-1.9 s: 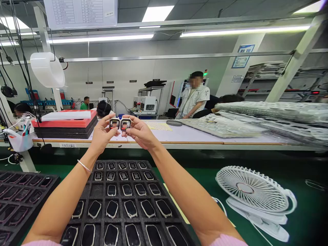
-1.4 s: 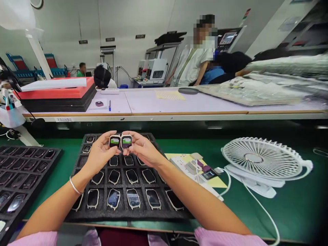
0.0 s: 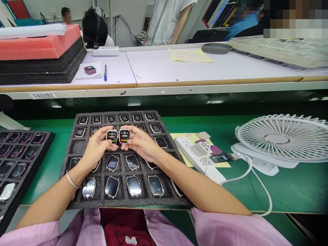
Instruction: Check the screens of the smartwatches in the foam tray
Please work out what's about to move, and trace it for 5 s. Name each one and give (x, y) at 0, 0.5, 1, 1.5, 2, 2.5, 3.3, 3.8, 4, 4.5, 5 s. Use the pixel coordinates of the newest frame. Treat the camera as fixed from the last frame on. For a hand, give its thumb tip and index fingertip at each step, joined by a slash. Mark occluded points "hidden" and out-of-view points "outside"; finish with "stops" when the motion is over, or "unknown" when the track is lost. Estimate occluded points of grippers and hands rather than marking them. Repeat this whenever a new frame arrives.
silver-cased smartwatch: (112, 137) (111, 135) (112, 138) (87, 141) (78, 148) stops
silver-cased smartwatch: (125, 136) (126, 133) (128, 135) (109, 141) (94, 146) stops
silver-cased smartwatch: hidden hidden hidden hidden hidden (112, 145) (114, 138) (120, 139) (118, 136) (123, 139) (124, 139)
silver-cased smartwatch: hidden hidden hidden hidden hidden (127, 144) (131, 136) (135, 137) (138, 138) (141, 137) (141, 137)
left hand: (114, 141)/(112, 128) (109, 137)/(110, 127) (114, 137)/(113, 128) (91, 150)/(90, 133) (83, 151)/(82, 135) (118, 148)/(113, 143) (119, 140)/(119, 130) (121, 138)/(123, 130) (118, 135)/(120, 128) (122, 138)/(124, 130) (123, 138)/(125, 131)
right hand: (127, 143)/(122, 129) (128, 140)/(124, 126) (124, 137)/(124, 130) (108, 153)/(104, 133) (96, 150)/(92, 137) (126, 147)/(125, 142) (123, 135)/(123, 132) (124, 137)/(126, 138) (126, 138)/(128, 140) stops

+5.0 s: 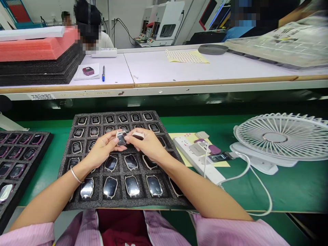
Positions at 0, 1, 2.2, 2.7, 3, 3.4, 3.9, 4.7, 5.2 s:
silver-cased smartwatch: (121, 138) (123, 138) (122, 138) (123, 138) (114, 135) (108, 137) (108, 138) stops
silver-cased smartwatch: (138, 136) (140, 135) (140, 136) (140, 135) (127, 134) (123, 135) (122, 137) stops
left hand: (121, 137)/(123, 131) (122, 138)/(124, 131) (122, 138)/(125, 132) (123, 139)/(125, 131) (116, 133)/(117, 130) (115, 140)/(113, 131) (115, 141)/(111, 130) (115, 143)/(115, 134) (117, 143)/(115, 133)
right hand: (123, 137)/(127, 139) (123, 137)/(128, 139) (125, 137)/(128, 139) (124, 136)/(130, 138) (127, 129)/(124, 129) (124, 137)/(120, 129) (125, 140)/(119, 131) (124, 144)/(119, 133) (126, 144)/(119, 133)

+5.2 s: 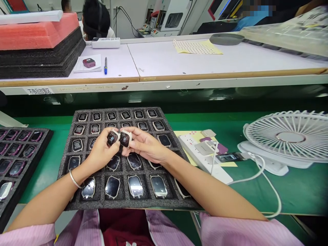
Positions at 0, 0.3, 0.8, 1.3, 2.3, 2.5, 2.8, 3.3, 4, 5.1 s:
left hand: (119, 142)/(117, 131) (120, 143)/(118, 132) (120, 143)/(118, 131) (119, 142)/(118, 132) (120, 138)/(116, 128) (117, 132)/(115, 124) (117, 136)/(115, 128) (116, 139)/(116, 130) (118, 139)/(116, 130) (118, 139)/(118, 131)
right hand: (130, 143)/(122, 131) (130, 144)/(121, 132) (129, 144)/(121, 132) (130, 144)/(121, 133) (128, 137)/(121, 128) (131, 132)/(125, 125) (129, 134)/(126, 127) (127, 139)/(126, 129) (127, 142)/(126, 129) (127, 142)/(126, 131)

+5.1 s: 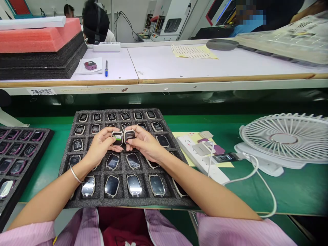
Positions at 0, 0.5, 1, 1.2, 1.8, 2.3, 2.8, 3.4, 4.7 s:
silver-cased smartwatch: (117, 138) (117, 138) (136, 180) outside (111, 132) (112, 134) stops
silver-cased smartwatch: (130, 137) (128, 136) (126, 134) (146, 187) (132, 130) (127, 135) stops
left hand: (117, 138)/(118, 131) (119, 139)/(117, 131) (138, 205)/(148, 157) unknown
right hand: (126, 142)/(126, 131) (126, 139)/(125, 131) (129, 146)/(123, 126) (157, 220)/(135, 173) (133, 131)/(129, 122) (129, 132)/(125, 127) (130, 133)/(126, 127) (130, 143)/(126, 127) (130, 144)/(125, 127)

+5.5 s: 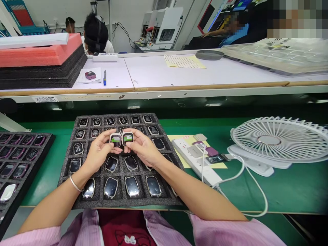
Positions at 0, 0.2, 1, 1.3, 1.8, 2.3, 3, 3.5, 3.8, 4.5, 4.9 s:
silver-cased smartwatch: (116, 139) (117, 141) (115, 140) (114, 131) (99, 32) hidden (111, 125) (113, 135) stops
silver-cased smartwatch: (128, 139) (129, 140) (127, 139) (130, 130) (136, 20) hidden (132, 122) (128, 134) (130, 135) (127, 136) (127, 137)
left hand: (116, 144)/(116, 131) (117, 143)/(117, 132) (114, 144)/(116, 130) (113, 136)/(115, 115) (113, 61)/(98, 4) (121, 15)/outside (121, 131)/(114, 102) (118, 137)/(115, 121) (117, 137)/(116, 124) (116, 138)/(115, 125) (114, 138)/(114, 129)
right hand: (125, 144)/(124, 132) (125, 142)/(125, 133) (128, 140)/(123, 131) (133, 121)/(124, 119) (138, 16)/(124, 18) (145, 19)/outside (133, 133)/(126, 107) (129, 137)/(124, 124) (128, 137)/(124, 126) (129, 143)/(123, 129) (129, 144)/(124, 130)

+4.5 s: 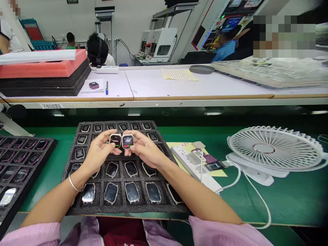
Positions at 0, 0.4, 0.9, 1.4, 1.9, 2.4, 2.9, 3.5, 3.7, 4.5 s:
silver-cased smartwatch: (115, 140) (115, 141) (116, 141) (115, 142) (113, 142) (112, 150) (111, 154) (111, 154) (111, 154) hidden
silver-cased smartwatch: (128, 141) (128, 142) (129, 141) (130, 140) (127, 141) (126, 149) (126, 152) (127, 155) (127, 155) hidden
silver-cased smartwatch: hidden hidden hidden hidden hidden hidden (146, 151) (114, 132) (106, 138) (108, 143)
silver-cased smartwatch: (160, 148) (160, 148) (160, 148) (160, 148) (160, 148) (160, 148) (158, 150) (138, 137) (121, 140) (120, 145)
left hand: (117, 143)/(116, 131) (116, 143)/(116, 134) (115, 141)/(115, 134) (113, 139)/(115, 134) (118, 150)/(114, 136) (116, 156)/(116, 144) (148, 155)/(143, 150) (123, 130)/(117, 131) (118, 139)/(114, 134) (114, 147)/(113, 139)
right hand: (129, 148)/(124, 134) (129, 148)/(124, 136) (131, 147)/(126, 133) (130, 145)/(127, 134) (128, 148)/(124, 134) (127, 155)/(122, 142) (156, 148)/(160, 150) (134, 135)/(132, 133) (122, 139)/(118, 133) (125, 149)/(118, 139)

